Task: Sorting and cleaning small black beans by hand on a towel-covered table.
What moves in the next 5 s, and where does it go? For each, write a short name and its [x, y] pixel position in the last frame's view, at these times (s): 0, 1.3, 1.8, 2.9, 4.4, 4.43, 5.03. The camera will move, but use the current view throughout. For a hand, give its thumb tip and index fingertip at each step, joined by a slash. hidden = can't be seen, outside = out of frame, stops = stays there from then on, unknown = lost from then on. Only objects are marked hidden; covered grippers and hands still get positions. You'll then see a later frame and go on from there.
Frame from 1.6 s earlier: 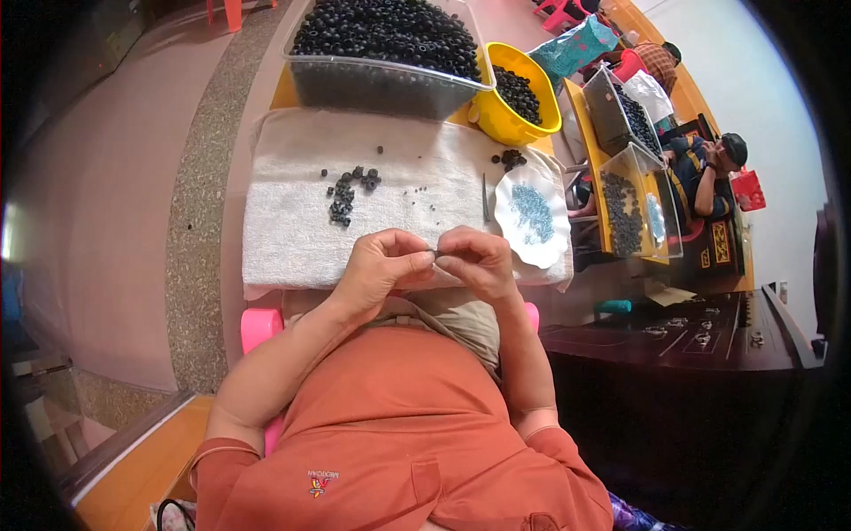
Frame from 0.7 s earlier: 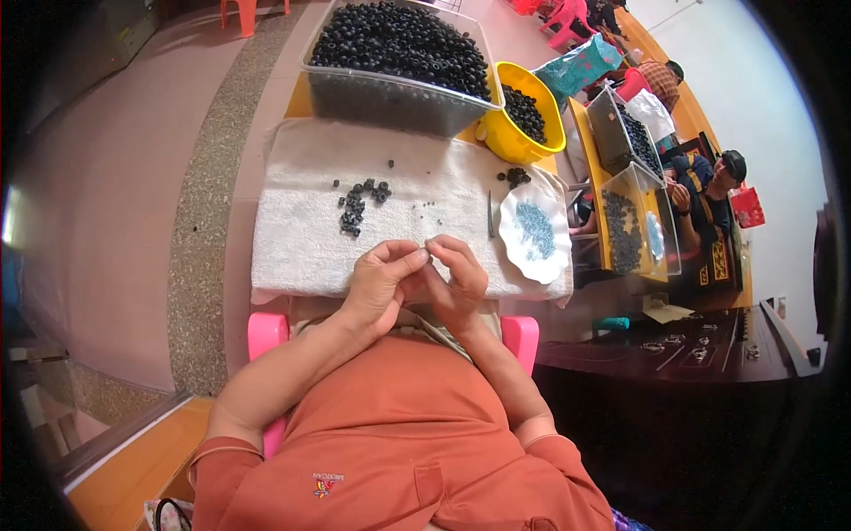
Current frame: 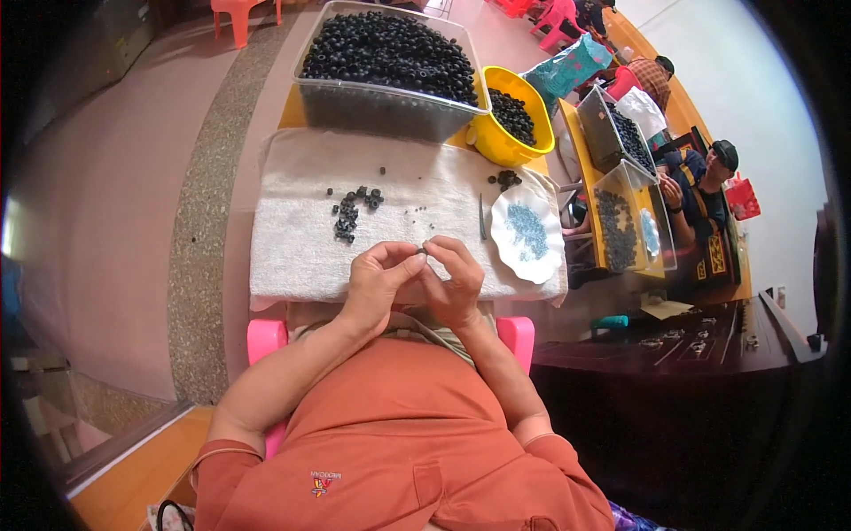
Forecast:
small black bean-like piece: [422, 250] [446, 233] hidden hidden hidden hidden hidden
left hand: [417, 259]/[415, 250] [416, 258]/[416, 254] [418, 262]/[417, 257] [425, 264]/[425, 258] [402, 243]/[407, 242] [400, 241]/[405, 240] [412, 255]/[414, 252]
right hand: [423, 263]/[430, 245] [443, 241]/[452, 224] [532, 125]/[539, 123] [432, 81]/[427, 73] [417, 239]/[415, 222] [417, 245]/[416, 228] [421, 269]/[422, 255]

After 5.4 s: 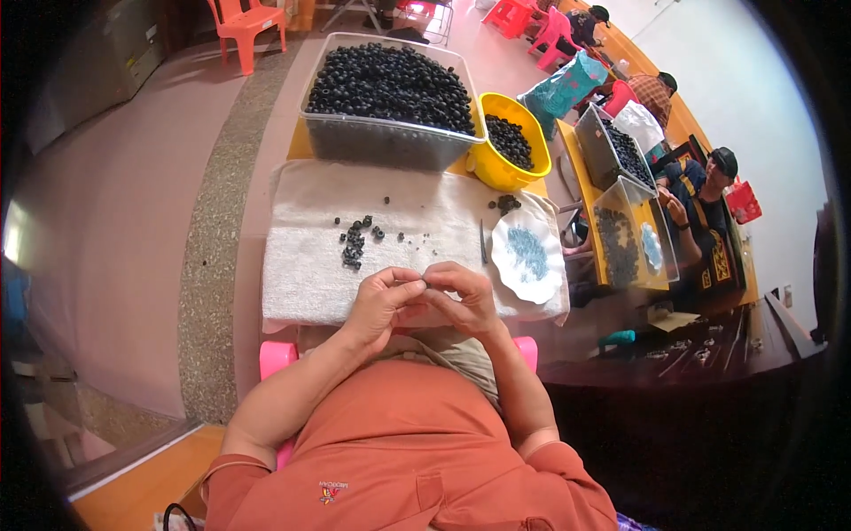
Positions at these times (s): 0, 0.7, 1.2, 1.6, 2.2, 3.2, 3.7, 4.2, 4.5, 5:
right hand: [427, 296]/[427, 279] [436, 307]/[429, 288] [519, 264]/[514, 255] [513, 263]/[508, 263] [508, 260]/[503, 251] [434, 296]/[435, 290] [436, 299]/[437, 296] [431, 296]/[428, 281] [435, 279]/[432, 276] [402, 238]/[402, 232]

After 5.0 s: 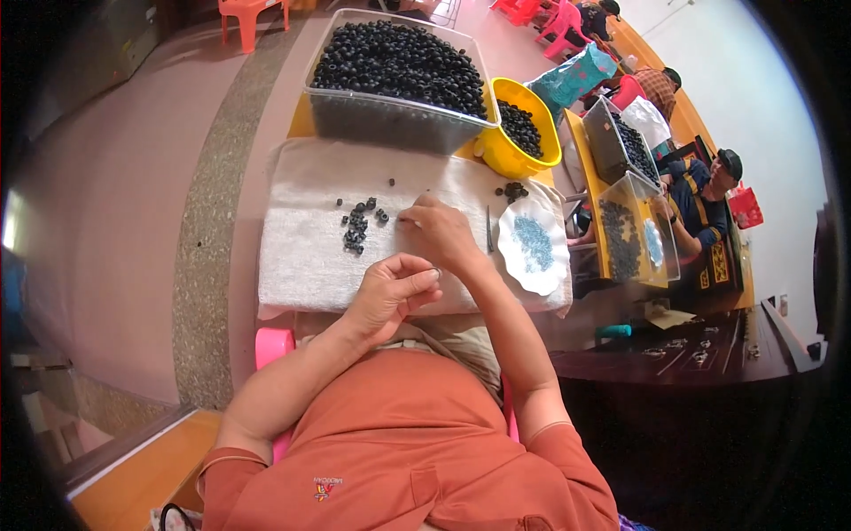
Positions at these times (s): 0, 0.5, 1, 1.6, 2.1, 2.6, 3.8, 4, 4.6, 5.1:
small black bean-like piece: [402, 219] [421, 232] [441, 245] [447, 253] [445, 258] [440, 271] stops
right hand: [408, 223]/[407, 217] [426, 241]/[421, 227] [446, 251]/[442, 245] [456, 251]/[445, 244] [449, 258]/[445, 252] [445, 273]/[441, 268] [428, 279]/[437, 257] stops

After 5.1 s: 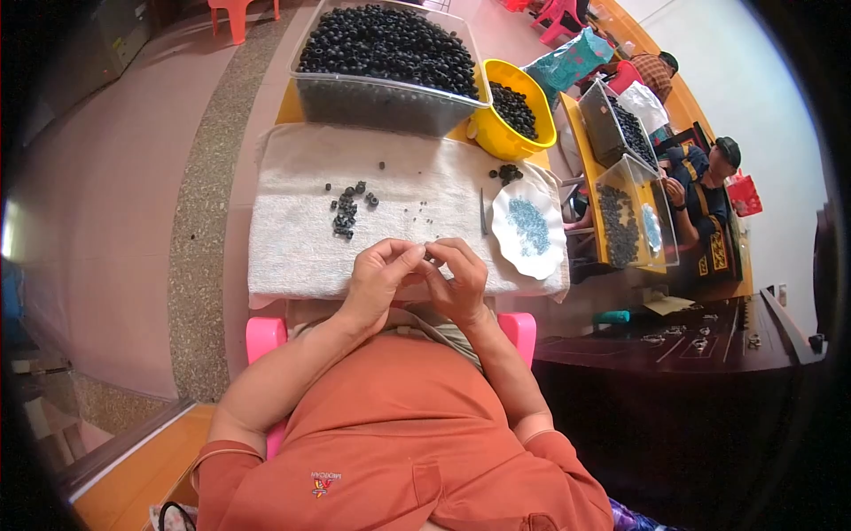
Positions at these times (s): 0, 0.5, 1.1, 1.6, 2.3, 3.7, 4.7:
right hand: [423, 261]/[431, 245] [428, 256]/[439, 241] [432, 255]/[441, 240] [432, 254]/[442, 241] [430, 255]/[442, 241] [493, 210]/[490, 194] [386, 207]/[384, 196]

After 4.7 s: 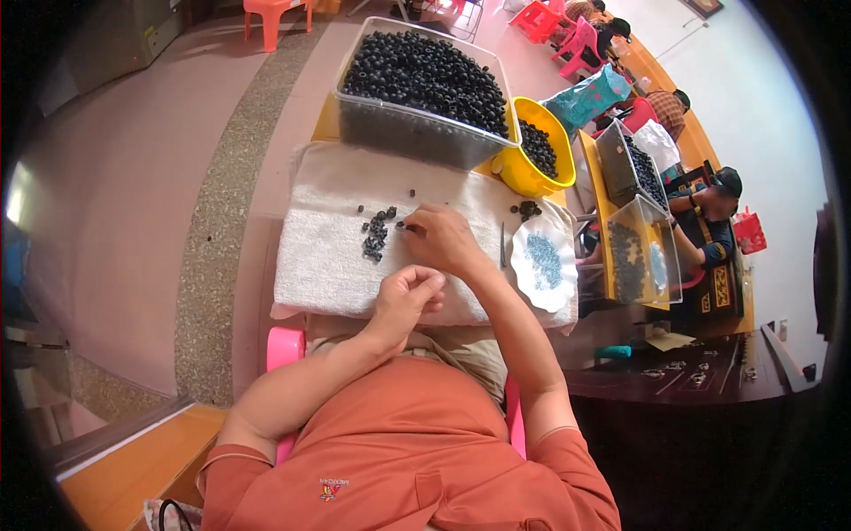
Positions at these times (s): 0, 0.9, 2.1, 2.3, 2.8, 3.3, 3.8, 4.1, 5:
small black bean-like piece: [410, 227] hidden [449, 281] [450, 283] [453, 290] [456, 296] [457, 298] [455, 299] [454, 290]
right hand: [412, 233]/[411, 222] [444, 278]/[442, 269] [437, 291]/[442, 274] [437, 292]/[440, 277] [436, 291]/[442, 277] [439, 300]/[443, 285] [439, 301]/[443, 287] stops

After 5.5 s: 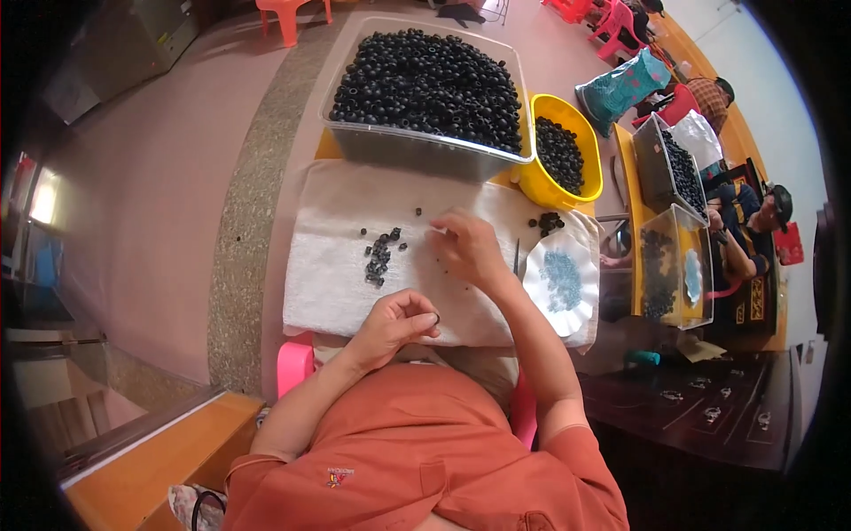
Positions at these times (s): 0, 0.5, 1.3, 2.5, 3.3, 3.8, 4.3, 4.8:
small black bean-like piece: [436, 319] [435, 318] [439, 317] [451, 336] [438, 309] [438, 306] hidden hidden
small black bean-like piece: [419, 211] [419, 211] [419, 211] [419, 211] [419, 211] [420, 207] [431, 224] hidden
left hand: [430, 318]/[430, 313] [427, 317]/[429, 310] [434, 315]/[440, 312] [444, 334]/[443, 330] [428, 303]/[429, 299] stops
right hand: [437, 236]/[437, 225] [518, 271]/[519, 261] [549, 286]/[549, 283] [456, 342]/[452, 337] [444, 315]/[443, 300] [428, 209]/[426, 204] [433, 228]/[430, 219] [450, 250]/[448, 245]

